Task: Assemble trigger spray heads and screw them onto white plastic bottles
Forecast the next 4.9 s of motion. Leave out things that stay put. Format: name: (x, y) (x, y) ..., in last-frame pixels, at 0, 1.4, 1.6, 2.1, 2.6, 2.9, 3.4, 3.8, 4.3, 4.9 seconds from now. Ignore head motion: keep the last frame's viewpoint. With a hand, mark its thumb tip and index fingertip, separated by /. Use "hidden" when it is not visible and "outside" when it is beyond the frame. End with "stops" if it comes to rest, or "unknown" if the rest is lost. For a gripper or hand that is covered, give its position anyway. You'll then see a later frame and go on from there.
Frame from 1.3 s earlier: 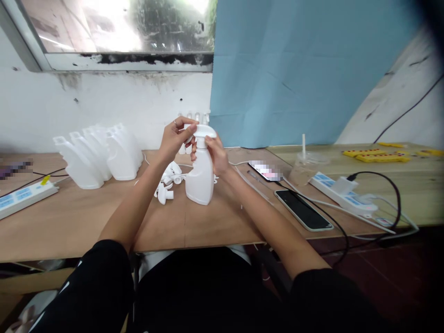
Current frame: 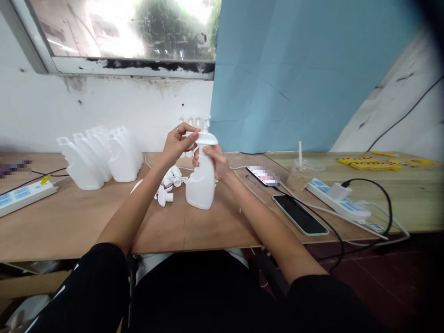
white spray bottle with trigger head: (201, 181) (203, 183) (203, 183) (203, 183) (204, 183) (195, 157) (170, 145) (171, 145) (172, 142) (174, 139)
left hand: (201, 133)/(197, 135) (202, 135)/(199, 136) (202, 135)/(200, 137) (189, 129)/(192, 135) (190, 192)/(191, 185) (185, 165)/(189, 159) (172, 150)/(168, 151) (175, 149)/(170, 148) unknown
right hand: (200, 148)/(201, 145) (207, 151)/(203, 151) (204, 151)/(201, 154) (198, 159)/(193, 153) (198, 160)/(195, 156) (221, 148)/(221, 136) (225, 172)/(226, 164) (223, 171)/(223, 162) (223, 169)/(221, 161) (220, 180)/(216, 179)

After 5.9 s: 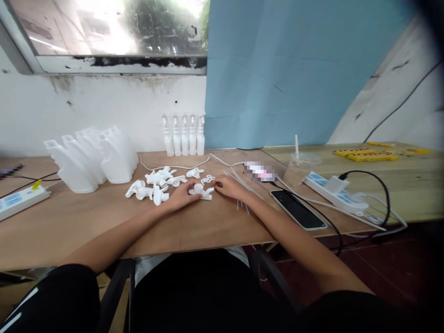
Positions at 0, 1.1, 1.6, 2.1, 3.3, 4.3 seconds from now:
thin translucent dip tube: hidden hidden hidden hidden (236, 185) (235, 164)
small white ring gasket: (214, 185) (200, 188) (201, 191) hidden hidden hidden
right hand: (217, 187)/(213, 189) (202, 196)/(198, 190) (202, 196)/(199, 192) (201, 195)/(199, 193) (226, 180)/(226, 176) (236, 162)/(231, 157)

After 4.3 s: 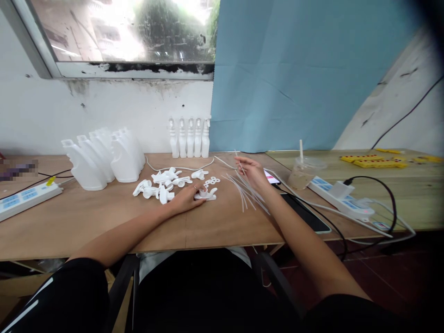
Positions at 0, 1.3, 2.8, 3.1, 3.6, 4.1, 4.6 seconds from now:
white plastic bottle: (125, 161) (125, 161) (125, 161) (125, 161) (125, 161) (125, 158) (144, 152)
white trigger spray head: (205, 194) (208, 197) (204, 197) (205, 195) (219, 170) (229, 164) (240, 163)
thin translucent dip tube: (239, 166) (216, 154) (199, 171) (203, 165) (190, 167) (213, 140) (223, 161)
left hand: (205, 200)/(205, 191) (207, 204)/(211, 193) (208, 203)/(203, 198) (209, 199)/(205, 192) (177, 167)/(175, 159) (131, 153)/(107, 145) (150, 163)/(140, 146)
right hand: (241, 165)/(236, 160) (210, 178)/(211, 185) (202, 189)/(209, 193) (204, 188)/(205, 186) (221, 172)/(223, 171) (230, 165)/(235, 165) (245, 156)/(243, 160)

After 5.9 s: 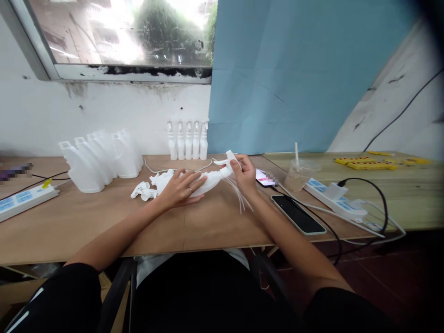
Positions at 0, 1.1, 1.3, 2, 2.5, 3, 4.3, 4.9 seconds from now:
white plastic bottle: (201, 184) (204, 182) (205, 183) (203, 184) (203, 185) (203, 185) (185, 148) (172, 146)
white trigger spray head: (230, 163) (204, 140) (206, 140) (206, 143) (205, 144) (205, 142) (188, 108) (172, 120)
left hand: (202, 194)/(209, 179) (201, 146)/(195, 139) (206, 138)/(204, 136) (203, 142)/(200, 138) (202, 142)/(202, 138) (202, 141)/(201, 138) (180, 158)/(176, 153) unknown
right hand: (231, 160)/(231, 160) (199, 139)/(203, 138) (202, 138)/(211, 139) (207, 153)/(204, 147) (205, 152)/(202, 150) (202, 152)/(201, 155) (221, 155)/(220, 145) (219, 185)/(219, 189)

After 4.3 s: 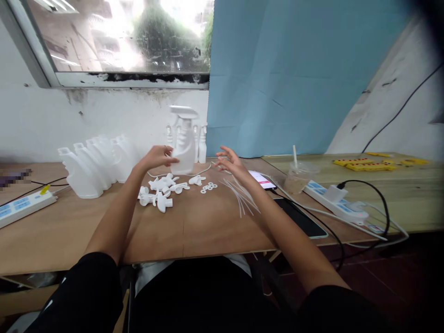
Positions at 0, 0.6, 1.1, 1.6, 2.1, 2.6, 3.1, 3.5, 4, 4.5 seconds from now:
white plastic bottle: (182, 153) (170, 150) (164, 149) stops
white trigger spray head: (185, 114) (170, 125) (163, 130) stops
white trigger spray head: (179, 188) (179, 188) (179, 188) (179, 188) (179, 187) (182, 191) (204, 199) (206, 203) stops
small white ring gasket: hidden hidden hidden hidden hidden (213, 190) (214, 190) (210, 185) (204, 197) hidden
right hand: (218, 159)/(218, 149) (218, 189)/(218, 193) (216, 194)/(216, 199) (215, 194)/(215, 198) (214, 191)/(209, 185) (216, 190)/(213, 190) (214, 192)/(212, 190) (210, 189)/(210, 187) (207, 206)/(206, 199) (206, 210)/(205, 203)

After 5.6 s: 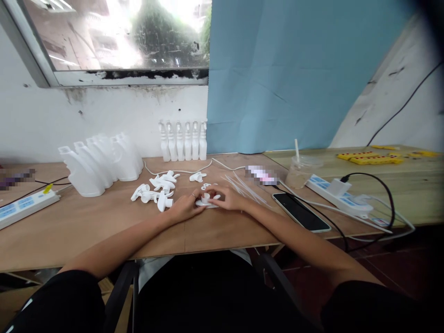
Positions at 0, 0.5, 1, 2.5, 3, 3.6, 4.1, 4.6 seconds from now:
white trigger spray head: (207, 201) (208, 201) (209, 201) (208, 202) (208, 201) (208, 201) (207, 202) (202, 184)
thin translucent dip tube: hidden (238, 189) (235, 168) (198, 167) (206, 167) (206, 167) (198, 171) (170, 152)
left hand: (205, 207)/(204, 197) (204, 207)/(205, 197) (204, 207)/(206, 193) (205, 208)/(208, 195) (205, 208)/(205, 201) (205, 208)/(206, 201) (205, 208)/(204, 203) (201, 193)/(199, 184)
right hand: (210, 199)/(205, 191) (233, 185)/(232, 182) (240, 173)/(233, 166) (203, 187)/(206, 192) (205, 191)/(205, 193) (204, 192)/(206, 194) (203, 195)/(206, 197) (203, 192)/(205, 185)

